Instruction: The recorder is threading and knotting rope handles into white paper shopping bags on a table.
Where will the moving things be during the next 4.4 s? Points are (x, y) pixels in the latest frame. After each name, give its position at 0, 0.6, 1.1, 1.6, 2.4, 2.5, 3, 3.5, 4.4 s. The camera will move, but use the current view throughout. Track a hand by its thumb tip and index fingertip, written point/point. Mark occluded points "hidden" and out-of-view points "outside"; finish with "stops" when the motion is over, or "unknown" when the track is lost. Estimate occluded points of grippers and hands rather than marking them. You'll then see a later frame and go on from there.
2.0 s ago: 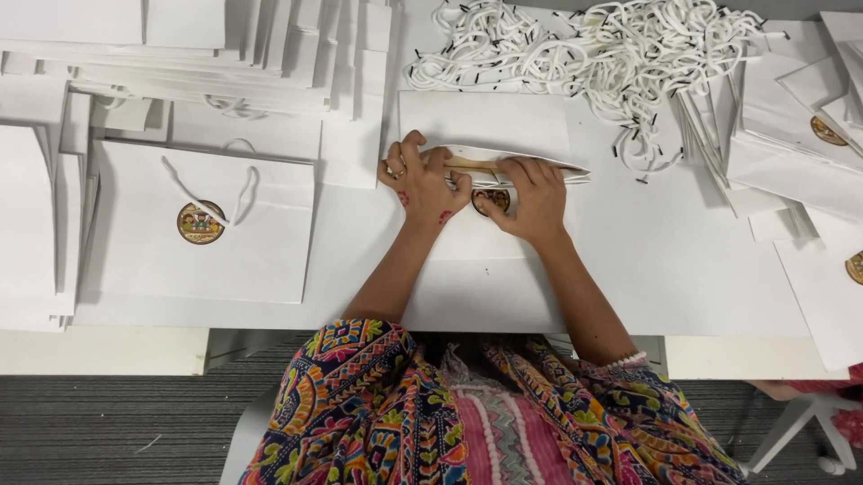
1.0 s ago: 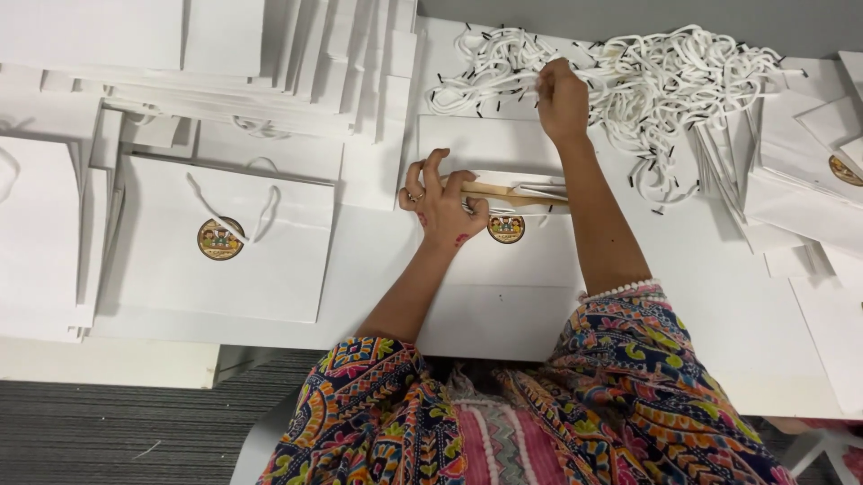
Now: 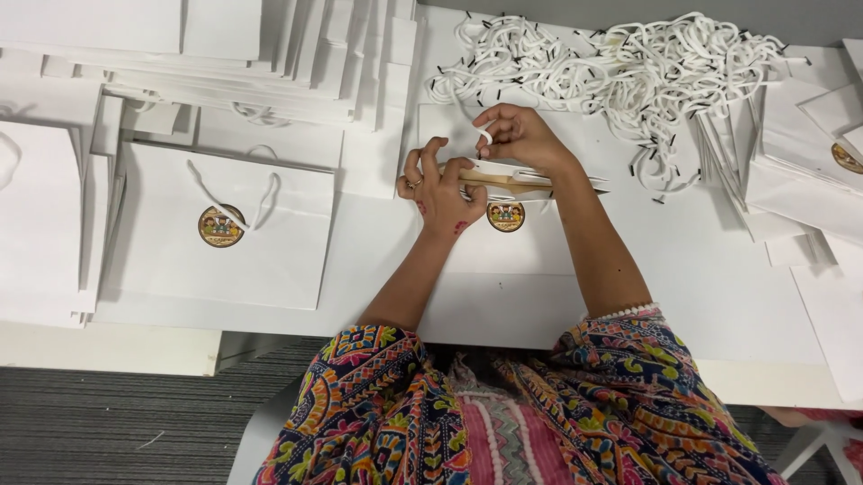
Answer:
white rope handle: (467, 117) (459, 117) (457, 119) (463, 118) (456, 121) (450, 121) (451, 125) (494, 127) (554, 125)
left hand: (469, 188)/(469, 170) (471, 183)/(471, 163) (468, 183)/(469, 163) (468, 182)/(471, 165) (470, 178)/(469, 166) (473, 176)/(471, 164) (471, 182)/(470, 165) (467, 183)/(469, 164) (499, 197)/(532, 172)
right hand: (483, 152)/(475, 127) (475, 150)/(468, 134) (478, 154)/(467, 139) (488, 178)/(471, 132) (480, 174)/(479, 168) (483, 177)/(481, 171) (466, 148)/(486, 162) (495, 105)/(495, 116) (630, 73)/(626, 67)

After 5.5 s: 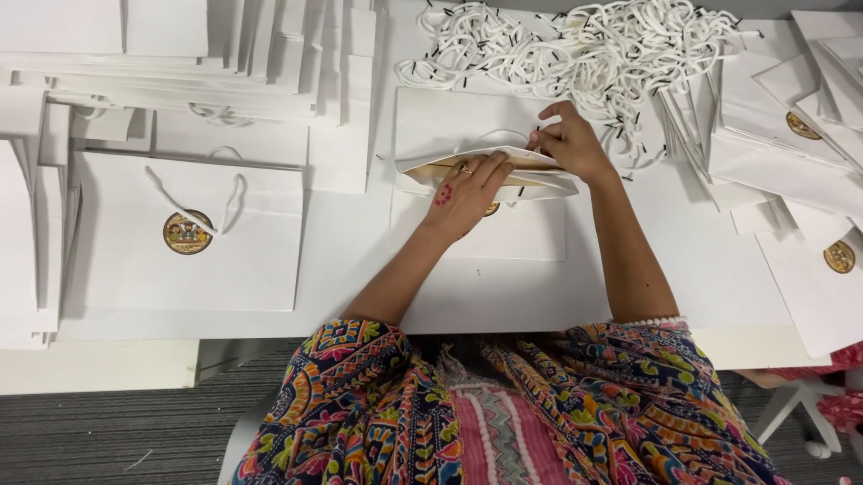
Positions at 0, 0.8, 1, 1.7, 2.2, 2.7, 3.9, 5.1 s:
white paper bag with round logo: (483, 205) (485, 204) (485, 204) (486, 207) (484, 206) (485, 207) (478, 204) (469, 135)
white rope handle: (496, 132) (496, 123) (495, 122) (495, 122) (494, 125) (492, 122) (508, 110) (562, 86)
flat white paper bag: (480, 121) (480, 121) (480, 121) (480, 121) (480, 121) (480, 121) (480, 121) (513, 68)
left hand: (488, 189)/(505, 167) (490, 188)/(503, 177) (489, 190)/(501, 181) (488, 192)/(503, 181) (484, 194)/(505, 177) (478, 200)/(503, 177) (479, 177)/(488, 164) (441, 148)/(429, 138)
right hand: (534, 134)/(541, 119) (533, 141)/(537, 131) (535, 137)/(530, 132) (538, 142)/(531, 139) (536, 161)/(533, 148) (533, 157)/(532, 145) (566, 91)/(567, 85) (595, 122)/(592, 110)

